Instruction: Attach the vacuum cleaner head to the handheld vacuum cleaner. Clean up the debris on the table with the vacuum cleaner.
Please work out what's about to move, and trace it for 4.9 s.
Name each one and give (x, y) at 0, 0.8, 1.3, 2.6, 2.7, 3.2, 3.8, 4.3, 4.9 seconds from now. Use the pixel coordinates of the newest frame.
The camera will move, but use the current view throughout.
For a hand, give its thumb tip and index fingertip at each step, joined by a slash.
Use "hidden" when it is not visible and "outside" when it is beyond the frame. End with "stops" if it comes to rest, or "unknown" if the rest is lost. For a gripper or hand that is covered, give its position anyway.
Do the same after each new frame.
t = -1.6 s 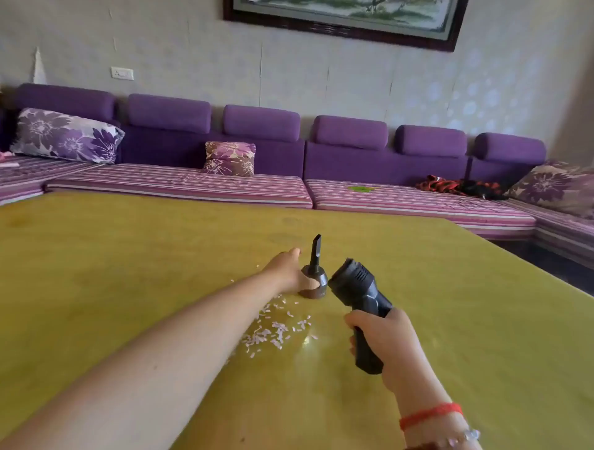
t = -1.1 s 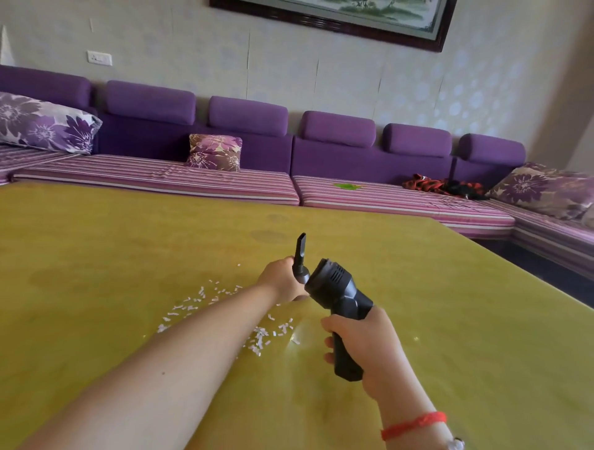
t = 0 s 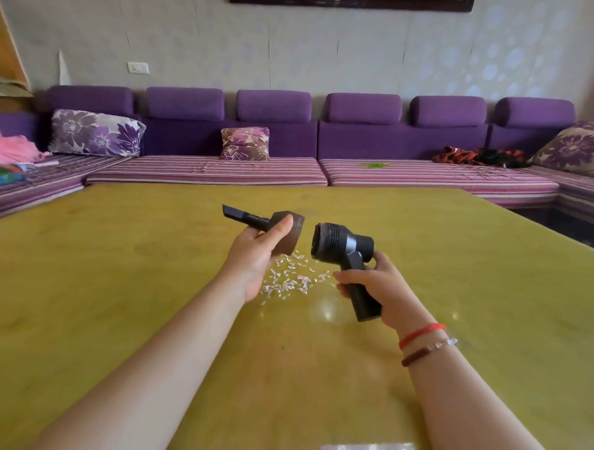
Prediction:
black handheld vacuum body: (350, 257) (340, 255) (332, 257) (335, 263) (335, 263) (334, 257) (336, 257) (383, 249) (417, 265)
vacuum head with narrow nozzle: (275, 228) (274, 241) (274, 248) (278, 248) (278, 248) (276, 247) (280, 244) (331, 240) (366, 253)
left hand: (290, 219)/(288, 227) (290, 238)/(288, 227) (292, 245)/(299, 242) (302, 254)/(300, 237) (301, 253)/(300, 239) (301, 247)/(299, 237) (309, 255)/(300, 251) (210, 277)/(201, 255) (203, 299)/(203, 280)
right hand: (332, 278)/(347, 253) (323, 285)/(339, 238) (324, 253)/(337, 229) (340, 238)/(329, 246) (340, 238)/(329, 248) (314, 260)/(334, 238) (319, 276)/(346, 253) (369, 263)/(396, 247) (402, 279)/(432, 265)

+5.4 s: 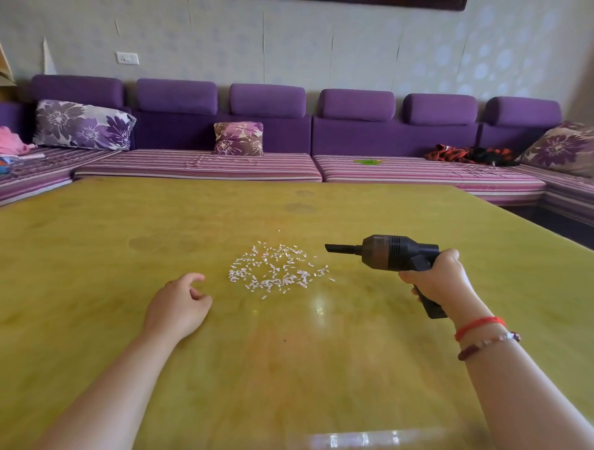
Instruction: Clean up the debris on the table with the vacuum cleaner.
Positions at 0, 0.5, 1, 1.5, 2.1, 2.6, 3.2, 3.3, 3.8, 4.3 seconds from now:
black handheld vacuum body: (415, 262) (416, 259) (419, 261) (421, 264) (428, 265) (434, 260) (435, 261) (435, 263) (432, 267) (426, 269)
vacuum head with narrow nozzle: (367, 251) (369, 250) (372, 252) (374, 257) (380, 255) (388, 245) (388, 252) (387, 254) (387, 261) (380, 261)
right hand: (402, 274)/(430, 261) (405, 270)/(432, 261) (410, 273)/(437, 263) (415, 277)/(442, 270) (420, 277)/(448, 270) (421, 273)/(464, 247) (423, 275)/(459, 240) (425, 277)/(459, 242) (426, 282)/(450, 267) (411, 290)/(444, 260)

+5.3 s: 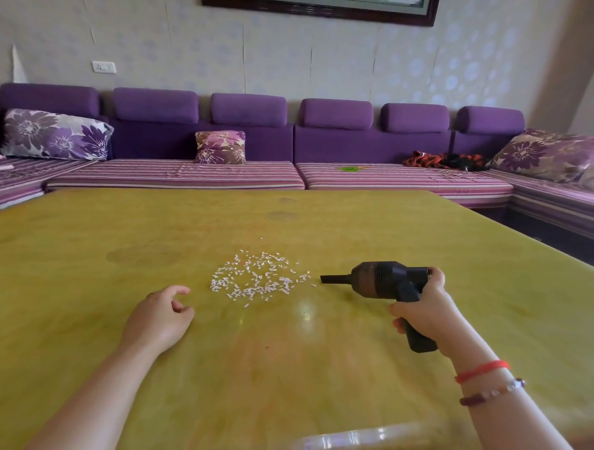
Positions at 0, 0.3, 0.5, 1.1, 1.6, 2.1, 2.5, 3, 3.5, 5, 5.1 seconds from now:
black handheld vacuum body: (403, 288) (402, 291) (401, 290) (395, 282) (389, 278) (389, 274) (387, 273) (385, 272) (383, 273) (380, 277) (379, 277)
vacuum head with narrow nozzle: (355, 279) (353, 282) (353, 282) (348, 277) (344, 274) (344, 271) (344, 271) (340, 270) (338, 271) (334, 274) (332, 275)
right hand: (397, 308)/(422, 272) (392, 308)/(416, 275) (391, 307)/(413, 275) (385, 299)/(407, 269) (380, 294)/(402, 264) (380, 291)/(402, 264) (378, 290)/(400, 264) (374, 291)/(397, 261) (372, 290)/(394, 262) stops

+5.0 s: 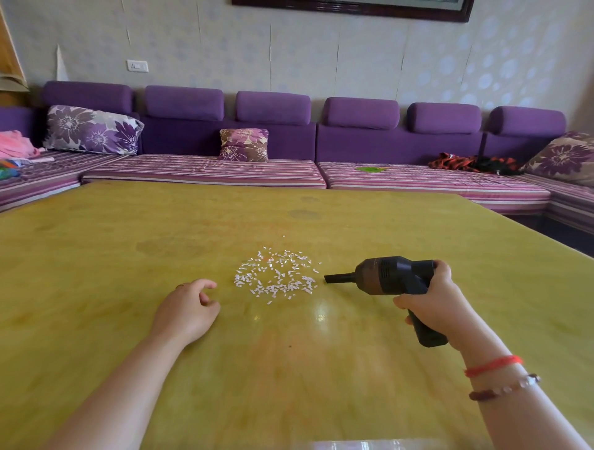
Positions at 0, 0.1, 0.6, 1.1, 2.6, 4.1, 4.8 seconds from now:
black handheld vacuum body: (408, 282) (407, 282) (402, 280) (399, 278) (396, 278) (394, 266) (389, 250)
vacuum head with narrow nozzle: (359, 276) (357, 276) (353, 275) (351, 275) (347, 275) (351, 265) (353, 253)
right hand: (397, 299)/(421, 266) (396, 299)/(419, 266) (391, 297)/(414, 266) (388, 297)/(412, 263) (384, 297)/(408, 264) (387, 285)/(409, 257) (387, 267)/(415, 238)

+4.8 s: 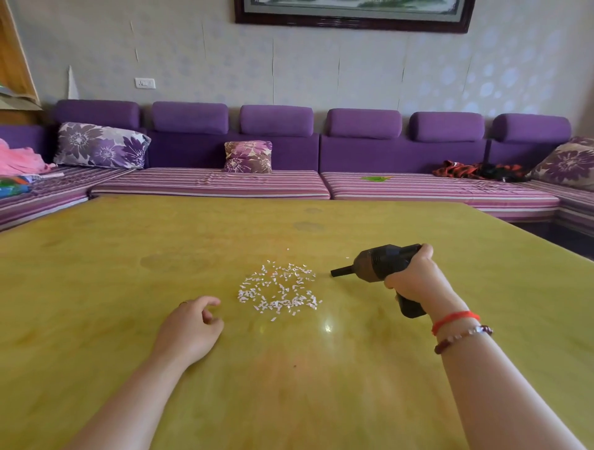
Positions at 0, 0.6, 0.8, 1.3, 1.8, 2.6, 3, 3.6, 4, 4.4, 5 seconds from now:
black handheld vacuum body: (395, 264) (399, 253) (397, 254) (386, 266) (391, 269) (384, 270) (382, 270) (381, 269) stops
vacuum head with narrow nozzle: (358, 267) (370, 255) (368, 255) (351, 263) (352, 269) (345, 268) (343, 267) stops
right hand: (393, 281)/(422, 250) (395, 266)/(430, 245) (391, 271)/(420, 249) (376, 276)/(416, 252) (383, 282)/(405, 263) (373, 284)/(401, 260) (379, 289)/(401, 261) (378, 287)/(400, 258) (376, 287)/(398, 257) (376, 286)/(394, 255) (372, 287)/(393, 262)

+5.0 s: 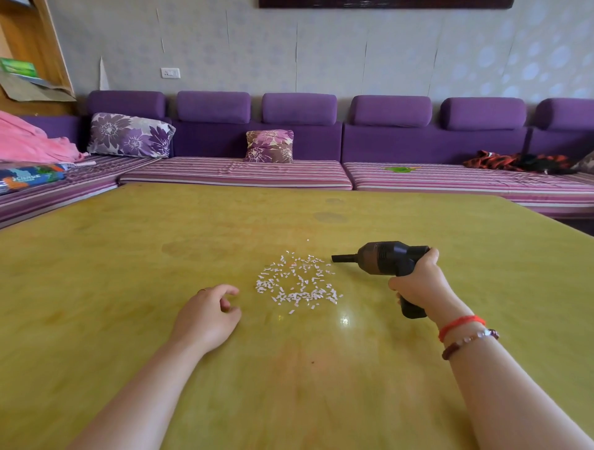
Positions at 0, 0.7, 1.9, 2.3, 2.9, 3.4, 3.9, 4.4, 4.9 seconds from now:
black handheld vacuum body: (403, 263) (404, 262) (402, 261) (407, 261) (414, 262) (423, 262) (441, 271) stops
vacuum head with narrow nozzle: (362, 258) (361, 259) (359, 259) (362, 260) (366, 264) (373, 267) (385, 275) (385, 280) (385, 280)
right hand: (397, 282)/(421, 257) (401, 282)/(425, 253) (402, 283)/(423, 248) (407, 284)/(430, 245) (413, 291)/(434, 248) (414, 280)/(431, 249) (434, 286)/(445, 255) (434, 290)/(441, 257) (433, 289)/(439, 254)

